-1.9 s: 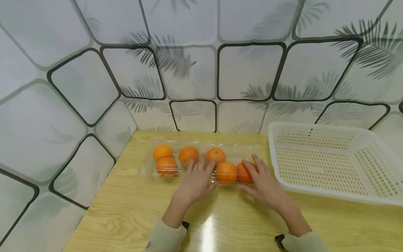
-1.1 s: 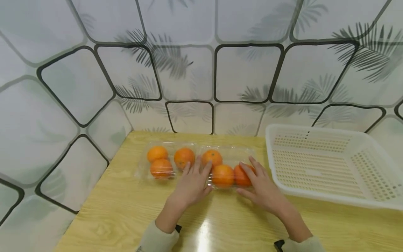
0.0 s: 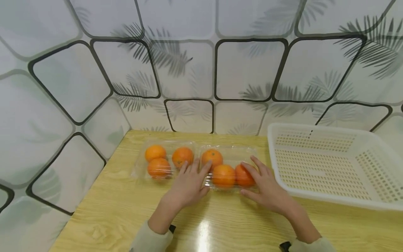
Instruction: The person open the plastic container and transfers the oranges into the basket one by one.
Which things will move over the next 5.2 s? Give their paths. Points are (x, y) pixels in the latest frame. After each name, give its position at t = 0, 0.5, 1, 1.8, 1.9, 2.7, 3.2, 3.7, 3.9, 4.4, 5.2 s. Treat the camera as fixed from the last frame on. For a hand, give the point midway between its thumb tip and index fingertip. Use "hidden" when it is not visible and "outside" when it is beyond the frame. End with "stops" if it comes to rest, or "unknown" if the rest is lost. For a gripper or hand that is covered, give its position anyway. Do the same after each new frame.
left hand: (211, 175) (210, 175) (208, 175) (209, 175) (209, 174) (206, 173) (205, 172) (202, 174) (201, 173) (203, 173) (210, 175)

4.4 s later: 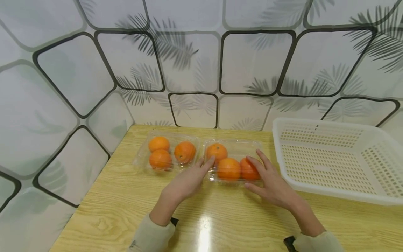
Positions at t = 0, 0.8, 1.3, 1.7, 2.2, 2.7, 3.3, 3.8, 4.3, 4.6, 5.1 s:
left hand: (208, 168) (214, 170) (213, 169) (213, 170) (214, 169) (216, 167) (216, 169) (215, 167) (215, 168) (213, 167) (217, 168)
right hand: (245, 171) (246, 170) (251, 166) stops

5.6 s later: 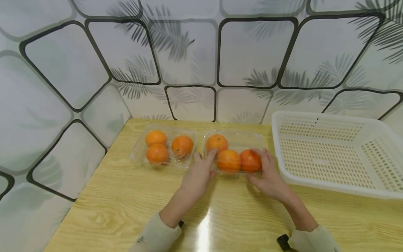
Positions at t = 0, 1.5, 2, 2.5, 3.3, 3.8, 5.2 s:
left hand: (216, 163) (215, 163) (215, 164) (211, 161) (213, 157) (212, 155) (212, 154)

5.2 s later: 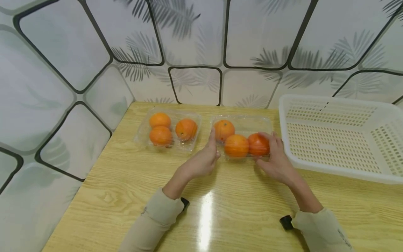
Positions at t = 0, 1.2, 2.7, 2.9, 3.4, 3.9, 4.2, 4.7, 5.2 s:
left hand: (216, 140) (216, 141) (212, 136) (213, 136) (215, 140) (211, 136) (215, 139) (209, 145) (203, 140)
right hand: (257, 147) (256, 144) (262, 142) (264, 139) stops

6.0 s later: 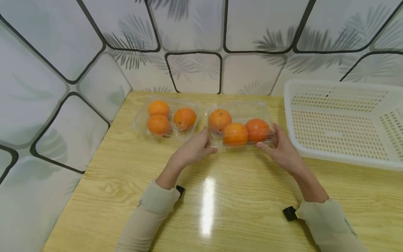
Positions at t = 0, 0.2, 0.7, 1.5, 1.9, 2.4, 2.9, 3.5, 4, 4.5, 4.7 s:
clear plastic container of oranges: (239, 124) (238, 124) (238, 124) (237, 126) (239, 130) (240, 130) (243, 131) (239, 127) (245, 128) stops
left hand: (214, 138) (214, 138) (208, 125) (210, 125) (213, 128) (214, 131) (214, 141) (219, 152) (236, 160) (224, 135) (223, 138)
right hand: (266, 131) (266, 131) (266, 130) (267, 128) (260, 129) (260, 129) (258, 130) (247, 141) (243, 144) (252, 147) (258, 138)

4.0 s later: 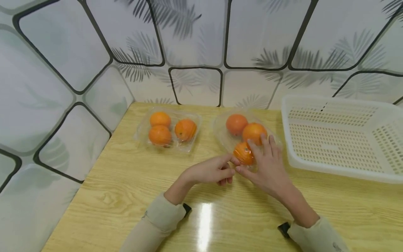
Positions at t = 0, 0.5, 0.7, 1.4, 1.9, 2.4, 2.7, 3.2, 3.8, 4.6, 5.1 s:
clear plastic container of oranges: (245, 138) (246, 139) (245, 137) (238, 133) (238, 135) (237, 135) (236, 136) (235, 137) stops
left hand: (237, 169) (225, 145) (224, 148) (220, 147) (221, 148) (219, 145) (214, 142) (214, 141) (212, 139) (211, 142) (212, 143)
right hand: (243, 153) (252, 157) (258, 148) (264, 141) (266, 146) (267, 146) (265, 145) (261, 146) (264, 147) (261, 149) (261, 149)

